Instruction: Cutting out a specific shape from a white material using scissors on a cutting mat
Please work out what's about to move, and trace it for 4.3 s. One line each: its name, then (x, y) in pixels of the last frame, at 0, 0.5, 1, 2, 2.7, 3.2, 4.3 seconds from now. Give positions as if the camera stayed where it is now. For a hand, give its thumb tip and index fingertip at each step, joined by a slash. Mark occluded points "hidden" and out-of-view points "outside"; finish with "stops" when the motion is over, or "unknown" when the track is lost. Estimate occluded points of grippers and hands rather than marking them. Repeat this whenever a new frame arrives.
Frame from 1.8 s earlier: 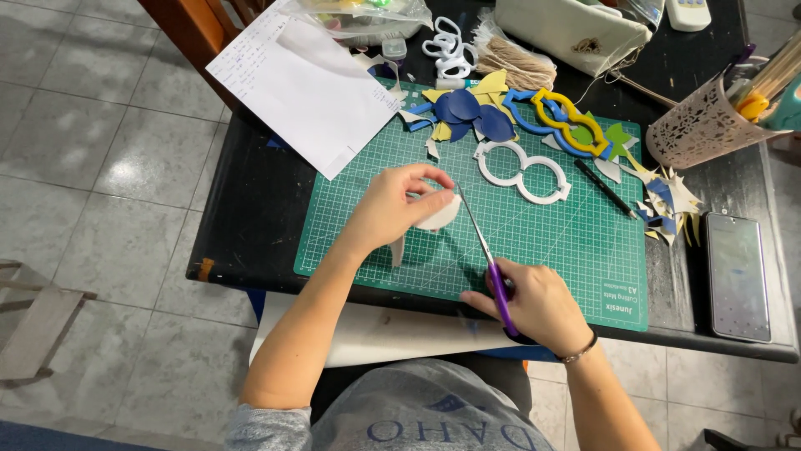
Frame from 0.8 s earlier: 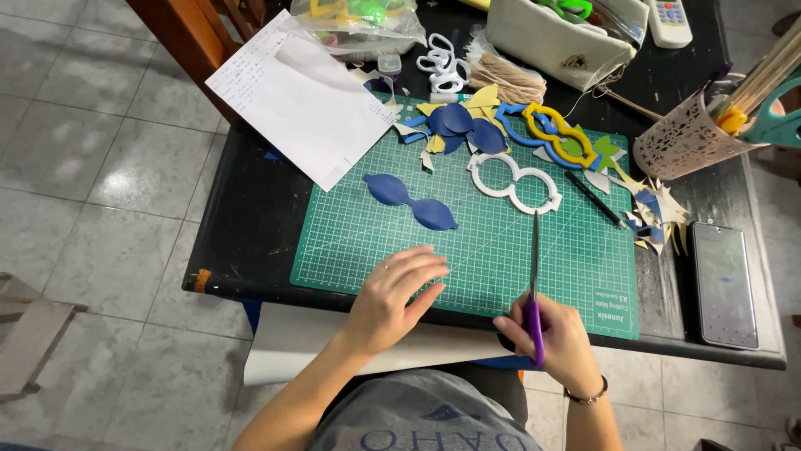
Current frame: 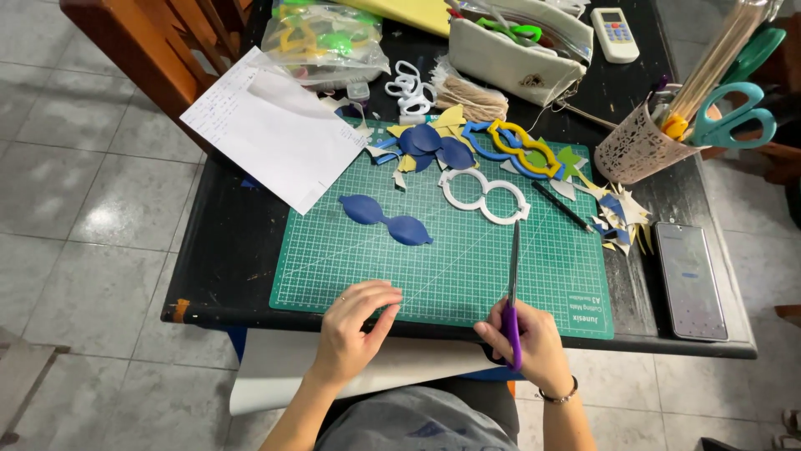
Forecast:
purple-handled scissors: (511, 301) (560, 312) (630, 369) (506, 251) (519, 250) stops
left hand: (395, 306)/(400, 300) (423, 384)/(405, 383) (407, 388)/(403, 343) (393, 394)/(404, 343) (393, 400)/(417, 348) (394, 400)/(419, 349) (403, 399)/(420, 346)
right hand: (477, 326)/(497, 334) (533, 335)/(550, 334) (602, 381)/(619, 389) (590, 269)/(579, 263) (558, 271)/(560, 269) (555, 269)/(556, 266) (545, 271)/(561, 255)

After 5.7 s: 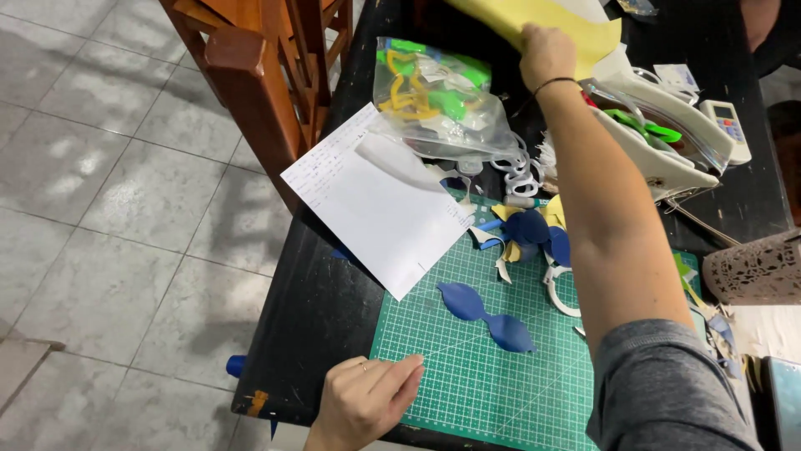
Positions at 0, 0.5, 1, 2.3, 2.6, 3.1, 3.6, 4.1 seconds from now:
large yellow sheet: (538, 25) (605, 123) (796, 402) outside outside outside stops
irregular white scrap of material: hidden hidden hidden (563, 263) (563, 263) (537, 238) (574, 231) (589, 417)
left hand: (424, 372)/(418, 359) (414, 371)/(415, 369) (473, 410)/(417, 286) outside outside outside outside/(533, 433) outside/(593, 378)

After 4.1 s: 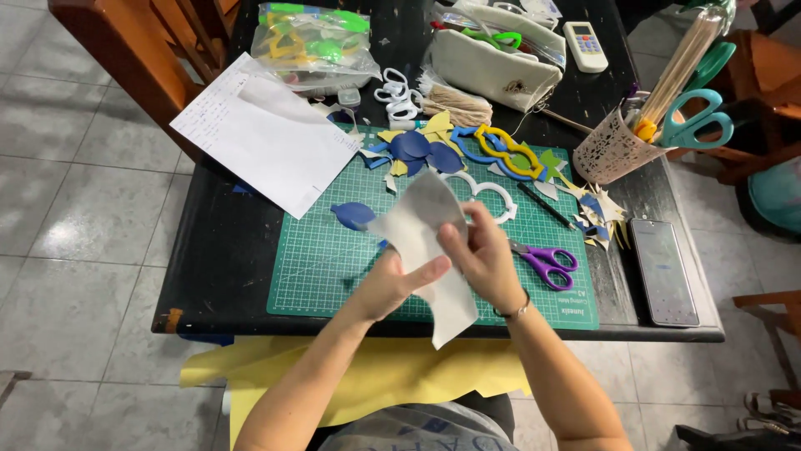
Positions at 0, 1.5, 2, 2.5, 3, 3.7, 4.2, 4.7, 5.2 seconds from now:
purple-handled scissors: (528, 253) (519, 256) (507, 254) (462, 319) stops
irregular white scrap of material: (428, 244) (433, 255) (430, 253) (426, 246) (422, 251) (420, 251) (420, 252) (424, 261) (425, 265)
left hand: (468, 264)/(450, 232) (446, 277)/(412, 272) (470, 268)/(431, 263) (447, 270)/(441, 255) (447, 274)/(436, 248) (447, 275)/(439, 255) (449, 275)/(442, 250) (451, 274)/(442, 278) (454, 282)/(440, 265)
right hand: (445, 229)/(443, 215) (477, 279)/(490, 280) (462, 276)/(479, 275) (450, 360)/(452, 351) (445, 358)/(452, 345) (445, 357)/(453, 352) (445, 357)/(453, 354) (448, 353)/(436, 361) (447, 353)/(425, 372)

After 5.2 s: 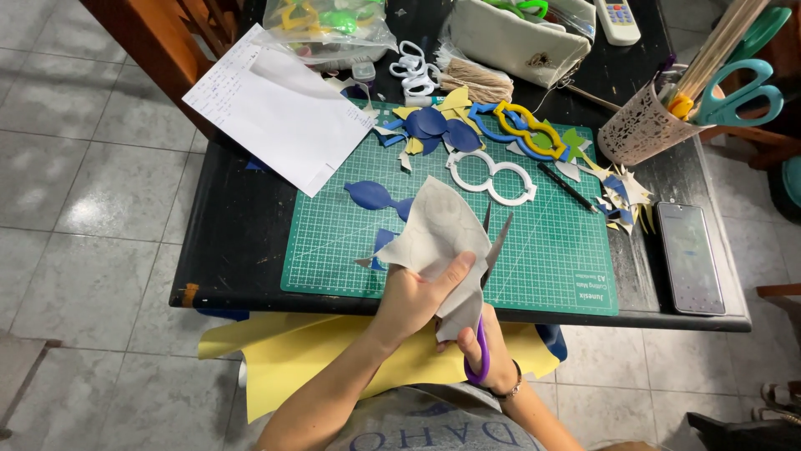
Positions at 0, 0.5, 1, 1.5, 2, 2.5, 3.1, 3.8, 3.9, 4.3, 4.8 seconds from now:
purple-handled scissors: (481, 296) (480, 292) (481, 294) (483, 298) (485, 301) (487, 306) (490, 308) (496, 313) stops
irregular white scrap of material: (442, 243) (436, 246) (439, 246) (441, 245) (442, 248) (444, 251) (441, 250) (446, 259) (446, 260) (450, 263) (448, 266)
left hand: (471, 261)/(457, 244) (463, 259)/(453, 278) (466, 263)/(451, 284) (464, 268)/(461, 249) (462, 269)/(459, 252) (470, 268)/(462, 248) (467, 268)/(461, 237) (468, 278)/(464, 249) (468, 280)/(463, 247) (471, 282)/(459, 271) (467, 284)/(457, 274)
right hand: (462, 332)/(440, 350) (459, 331)/(441, 340) (468, 332)/(453, 346) (475, 340)/(449, 342) (480, 340)/(470, 349) (483, 351)/(471, 341) (487, 354)/(482, 349) (495, 358)/(497, 349) (497, 361)/(499, 352) (504, 366)/(500, 355) (505, 367)/(503, 350)

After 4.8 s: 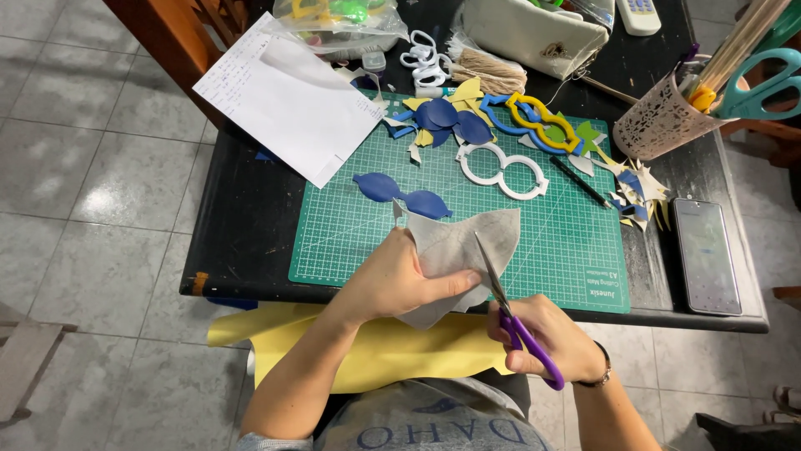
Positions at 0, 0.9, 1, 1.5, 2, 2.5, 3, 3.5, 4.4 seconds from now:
irregular white scrap of material: (456, 259) (458, 259) (459, 256) (461, 264) (465, 268) (466, 267) (478, 251) (493, 254) (488, 279)
left hand: (474, 277)/(464, 267) (476, 282)/(470, 262) (483, 278)/(438, 280) (482, 266)/(445, 284) (486, 270)/(446, 294) (486, 268)/(449, 294) (490, 239)/(484, 251) (513, 229)/(511, 234) (490, 261)/(470, 239)
right hand: (512, 363)/(509, 346) (514, 363)/(519, 347) (517, 363)/(517, 345) (485, 350)/(471, 348) (481, 347)/(468, 346) (479, 340)/(468, 355) (491, 335)/(480, 334) (503, 330)/(483, 329) (490, 332)/(464, 301)

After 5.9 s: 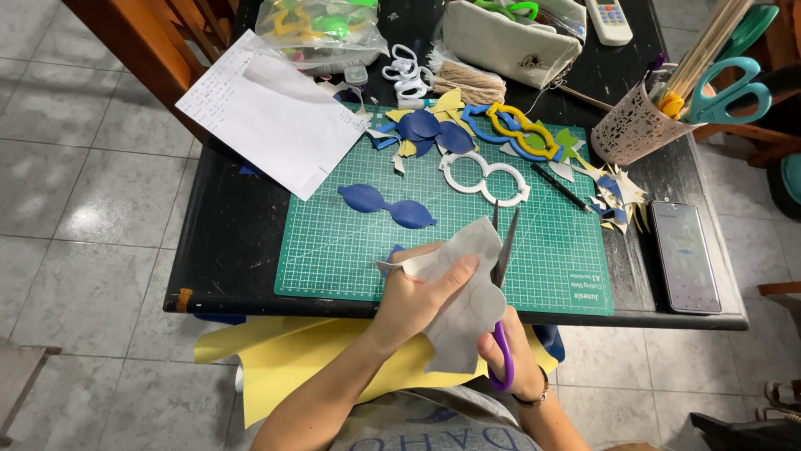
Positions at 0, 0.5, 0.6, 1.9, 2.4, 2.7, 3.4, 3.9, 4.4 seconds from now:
purple-handled scissors: (497, 303) (499, 303) (497, 303) (493, 305) (499, 311) (503, 318) (508, 315) (492, 312) (489, 311)
irregular white scrap of material: (462, 286) (458, 279) (456, 280) (429, 294) (425, 296) (424, 299) (430, 298) (445, 314) (445, 315)
left hand: (474, 260)/(469, 271) (470, 261)/(458, 282) (467, 261)/(457, 282) (466, 274)/(443, 293) (461, 277)/(449, 289) (460, 284)/(430, 300) (467, 278)/(464, 273) (475, 283)/(470, 287) (474, 283)/(469, 280)
right hand: (483, 337)/(460, 325) (481, 337)/(474, 343) (480, 339)/(476, 346) (494, 353)/(482, 345) (498, 356)/(498, 352) (507, 368)/(509, 356) (508, 365)/(512, 354) (488, 363)/(460, 362) (474, 350)/(453, 355)

